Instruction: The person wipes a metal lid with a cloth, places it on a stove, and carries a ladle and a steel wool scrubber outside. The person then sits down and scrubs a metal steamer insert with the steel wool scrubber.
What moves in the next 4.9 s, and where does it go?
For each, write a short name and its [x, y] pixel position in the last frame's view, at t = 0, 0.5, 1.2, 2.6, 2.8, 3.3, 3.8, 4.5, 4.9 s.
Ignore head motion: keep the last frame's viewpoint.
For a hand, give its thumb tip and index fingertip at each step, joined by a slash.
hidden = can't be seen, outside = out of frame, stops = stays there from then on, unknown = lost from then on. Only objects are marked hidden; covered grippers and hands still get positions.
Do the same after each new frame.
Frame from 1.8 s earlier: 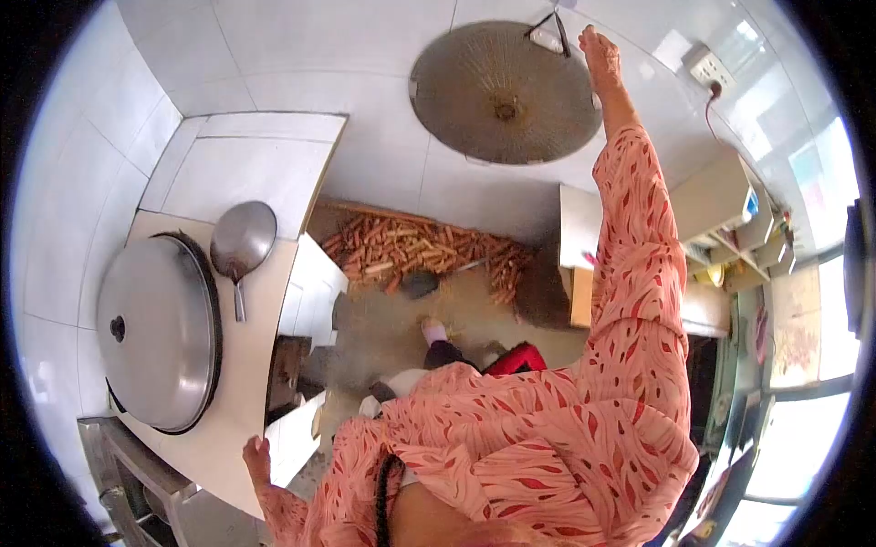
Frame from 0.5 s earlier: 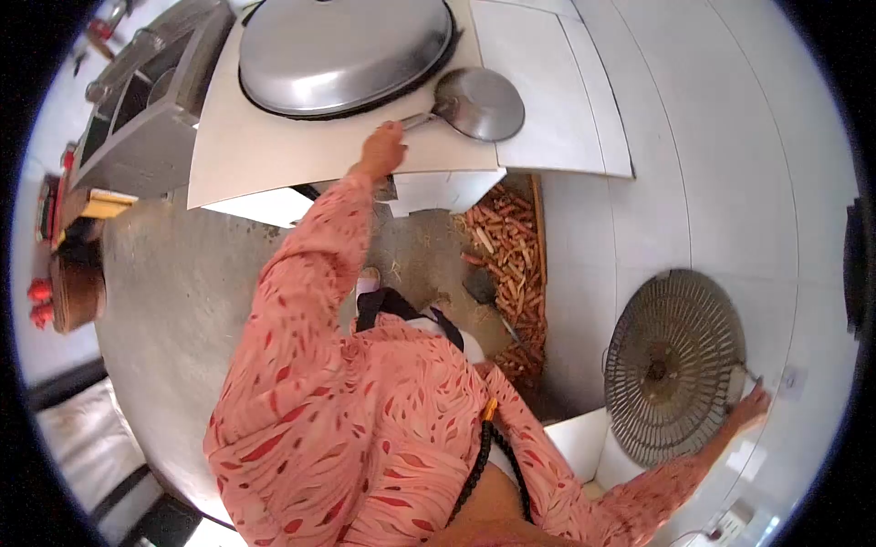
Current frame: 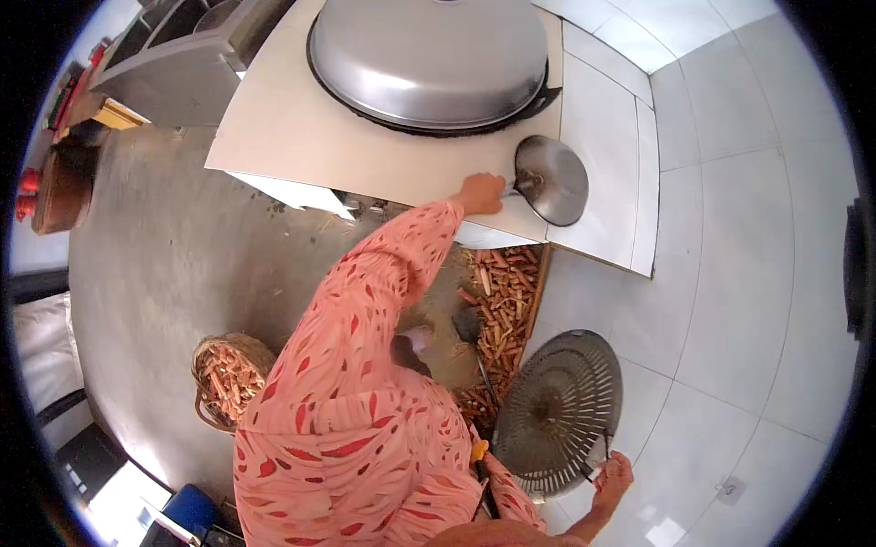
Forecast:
round slotted metal steamer insert: [556, 413] [437, 361] [285, 288] hidden [101, 237] hidden hidden [86, 437] [90, 457]
large metal ladle: [549, 181] [450, 273] [152, 269] [68, 240] [67, 250] [53, 320] [54, 394] [78, 460] [93, 490]
left hand: [491, 202]/[493, 193] [360, 321]/[357, 306] [174, 345]/[174, 338] [94, 364]/[96, 365] [88, 364]/[90, 367] [96, 386]/[100, 389] [92, 438]/[96, 440] [109, 467]/[112, 467] [91, 490]/[90, 485]
right hand: [611, 460]/[612, 454] [460, 397]/[461, 394] [213, 308]/[220, 305] [67, 259]/[70, 251] [65, 265]/[69, 258] [54, 315]/[55, 312] [55, 386]/[55, 383] [75, 449]/[73, 446] [89, 479]/[87, 475]

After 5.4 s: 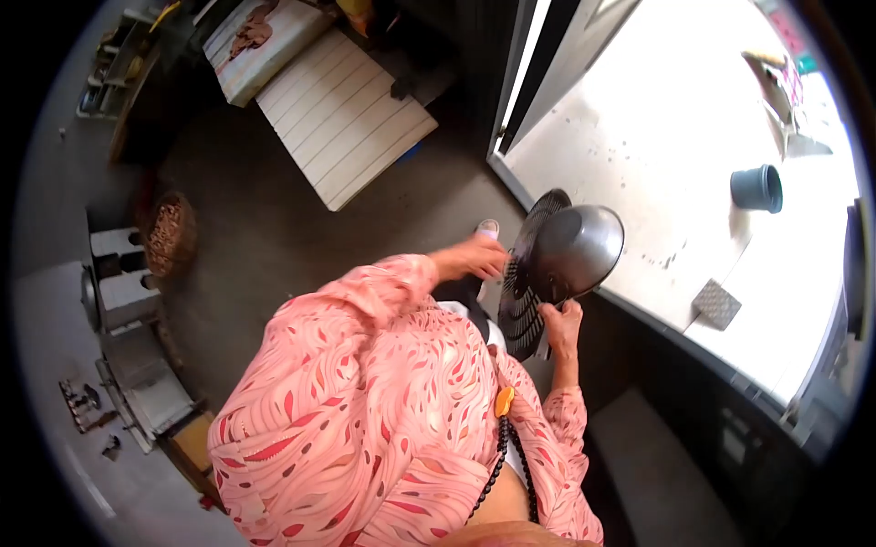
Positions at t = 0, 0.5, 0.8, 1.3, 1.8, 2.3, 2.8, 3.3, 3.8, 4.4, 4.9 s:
round slotted metal steamer insert: [524, 280] [572, 229] [573, 228] [586, 213] [574, 261] [563, 264] [554, 258] [548, 246] [554, 253] [559, 257] [569, 264]
large metal ladle: [574, 254] [609, 235] [612, 237] [617, 215] [609, 273] [597, 274] [592, 266] [583, 258] [585, 264] [593, 265] [605, 263]
gray steel wool scrubber: [401, 88] [389, 90] [381, 93] [363, 71] [369, 117] [347, 61] [356, 41] [349, 37] [347, 41] [346, 43] [353, 120]
left hand: [505, 253]/[502, 259] [407, 92]/[399, 82] [385, 91]/[383, 86] [358, 79]/[350, 78] [363, 115]/[360, 115] [337, 56]/[332, 55] [348, 26]/[342, 32] [368, 17]/[343, 34] [364, 22]/[343, 37] [362, 25]/[339, 42] [343, 122]/[341, 119]
right hand: [545, 305]/[556, 316] [601, 279]/[602, 281] [611, 279]/[617, 282] [618, 253]/[623, 257] [609, 312]/[616, 318] [594, 311]/[599, 315] [590, 303]/[597, 308] [591, 290]/[594, 294] [595, 294]/[597, 297] [602, 299]/[604, 301] [609, 297]/[611, 301]

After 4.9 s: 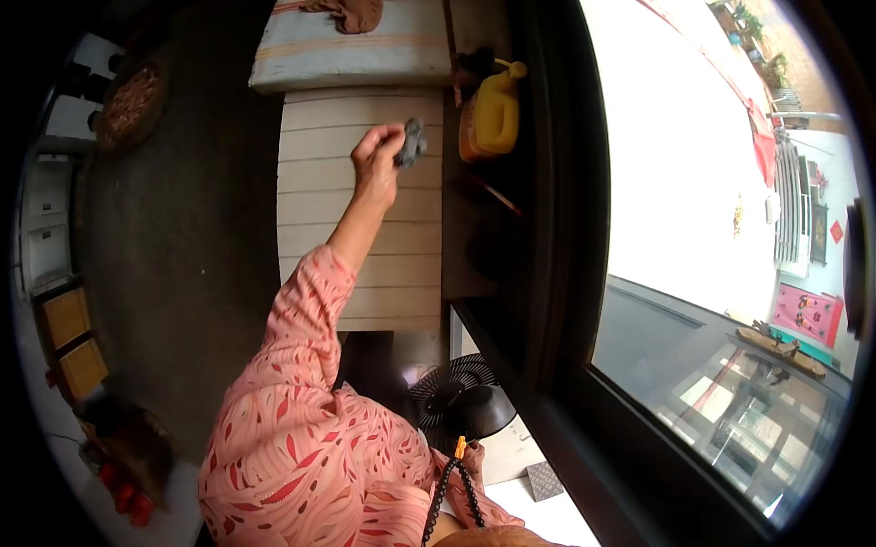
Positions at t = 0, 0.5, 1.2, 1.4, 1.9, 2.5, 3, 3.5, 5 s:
round slotted metal steamer insert: [450, 391] [461, 420] [470, 464] [509, 437] [566, 421] [573, 414] [618, 383] [653, 331] [685, 163]
large metal ladle: [480, 413] [484, 422] [504, 450] [524, 443] [571, 435] [587, 422] [630, 384] [662, 331] [694, 161]
gray steel wool scrubber: [409, 142] [430, 365] [523, 407] [587, 394] [656, 356] [655, 287] [621, 340] [593, 378] [645, 65]
left hand: [399, 134]/[400, 129] [434, 354]/[434, 344] [534, 402]/[535, 398] [591, 389]/[596, 384] [658, 354]/[662, 348] [660, 286]/[657, 276] [624, 340]/[617, 337] [594, 379]/[586, 383] [645, 53]/[640, 60]
right hand: [464, 441]/[463, 445] [457, 445]/[459, 439] [476, 464]/[477, 461] [499, 457]/[498, 457] [554, 445]/[549, 448] [570, 433]/[569, 435] [618, 403]/[619, 403] [656, 354]/[655, 351] [691, 170]/[690, 171]

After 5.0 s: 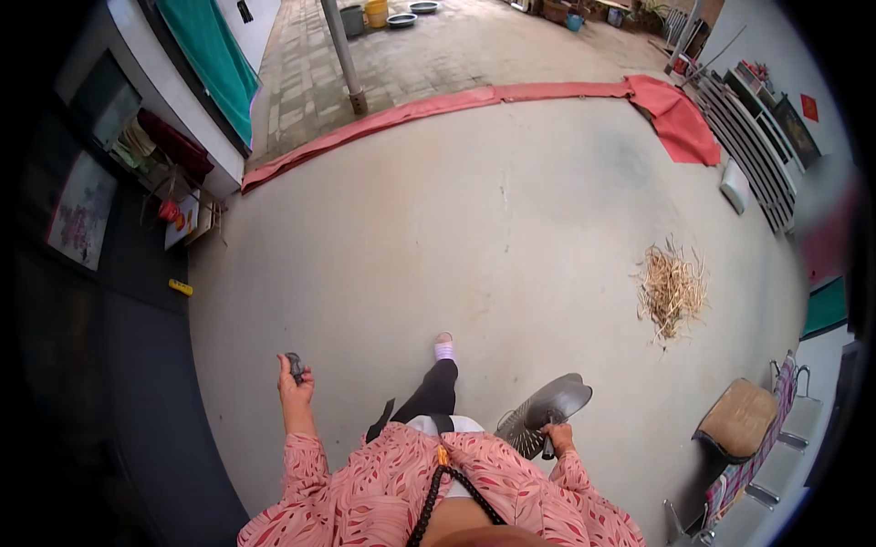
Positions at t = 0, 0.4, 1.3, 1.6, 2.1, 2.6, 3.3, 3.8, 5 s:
round slotted metal steamer insert: [531, 420] [571, 301] [531, 85] [510, 69] [484, 30] [480, 9] outside outside outside
large metal ladle: [558, 405] [586, 296] [538, 84] [520, 65] [493, 25] [485, 7] outside outside outside
gray steel wool scrubber: [294, 366] [363, 204] [405, 58] [415, 19] [399, 22] outside outside outside outside
left hand: [282, 350]/[291, 357] [362, 198]/[355, 198] [402, 52]/[403, 53] [414, 19]/[410, 19] [393, 19]/[396, 22] outside outside outside outside
right hand: [543, 430]/[542, 430] [570, 320]/[576, 327] [531, 89]/[535, 93] [519, 71]/[523, 73] [493, 27]/[497, 30] [481, 8]/[485, 10] outside outside outside

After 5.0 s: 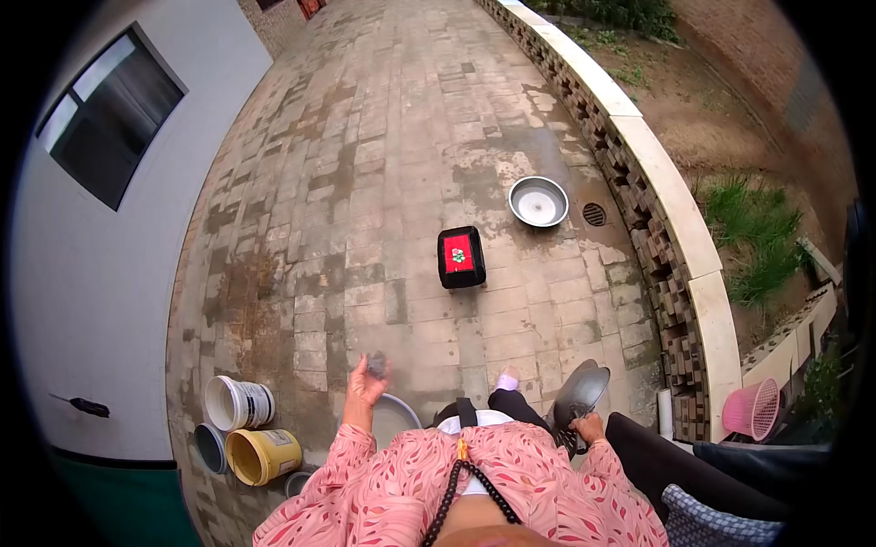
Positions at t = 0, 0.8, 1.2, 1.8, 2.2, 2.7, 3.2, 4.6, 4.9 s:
round slotted metal steamer insert: [569, 403] [539, 196] [503, 162] [479, 134] [498, 152] [509, 182] [507, 189] stops
large metal ladle: [584, 392] [536, 135] [497, 95] [494, 94] [530, 134] [543, 175] [541, 187] [552, 291] [549, 305]
gray steel wool scrubber: [375, 365] [418, 189] [455, 149] [450, 130] [456, 134] [483, 152] [488, 150] [494, 178] [498, 180]
left hand: [362, 354]/[371, 352] [410, 180]/[417, 184] [447, 141]/[456, 146] [445, 125]/[449, 129] [454, 130]/[456, 133] [481, 147]/[484, 152] [485, 144]/[489, 148] [492, 173]/[496, 175] [494, 174]/[498, 175]
right hand: [571, 426]/[579, 425] [537, 140]/[539, 146] [493, 96]/[497, 100] [487, 96]/[489, 99] [521, 138]/[523, 140] [536, 181]/[537, 183] [532, 196]/[534, 196] [531, 288]/[530, 291] [520, 299]/[521, 304]

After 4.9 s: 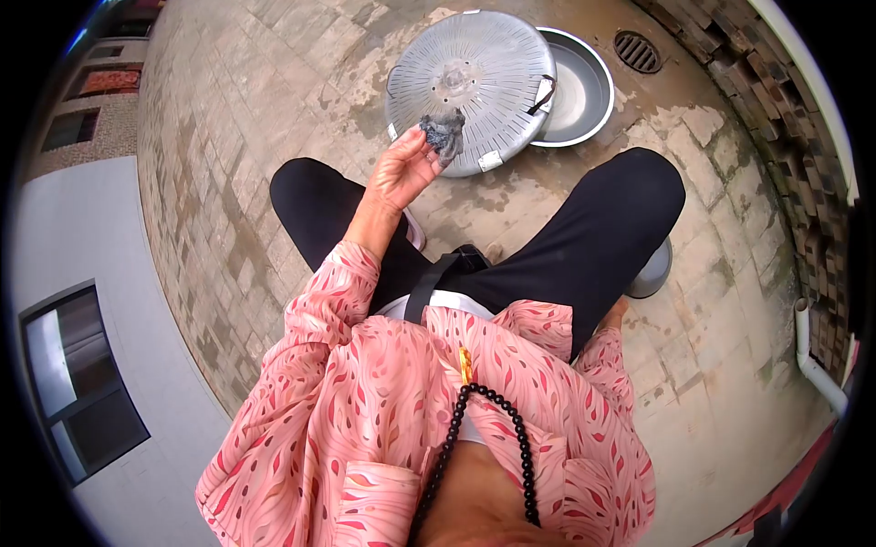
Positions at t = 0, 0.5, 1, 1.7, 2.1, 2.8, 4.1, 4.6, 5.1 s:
round slotted metal steamer insert: [468, 89] [468, 89] [468, 89] [468, 89] [434, 81] [414, 91] [428, 76] [425, 70] [421, 70]
large metal ladle: [653, 271] [633, 241] stops
gray steel wool scrubber: [442, 135] [401, 111] [453, 130] [509, 148] [495, 102] [470, 142] [456, 39] [542, 76] [485, 31]
left hand: [418, 131]/[431, 119] [376, 123]/[386, 101] [431, 131]/[446, 110] [412, 156]/[418, 163] [393, 133]/[388, 128] [350, 115]/[340, 102] [366, 89]/[355, 81] [354, 89]/[343, 80] [354, 79]/[347, 70]
right hand: [604, 283]/[606, 286] [658, 273]/[661, 270] [442, 111]/[448, 98] [506, 141]/[511, 131] [495, 103]/[491, 93] [467, 137]/[463, 129] [459, 48]/[459, 34] [542, 66]/[540, 63] [472, 33]/[478, 24]

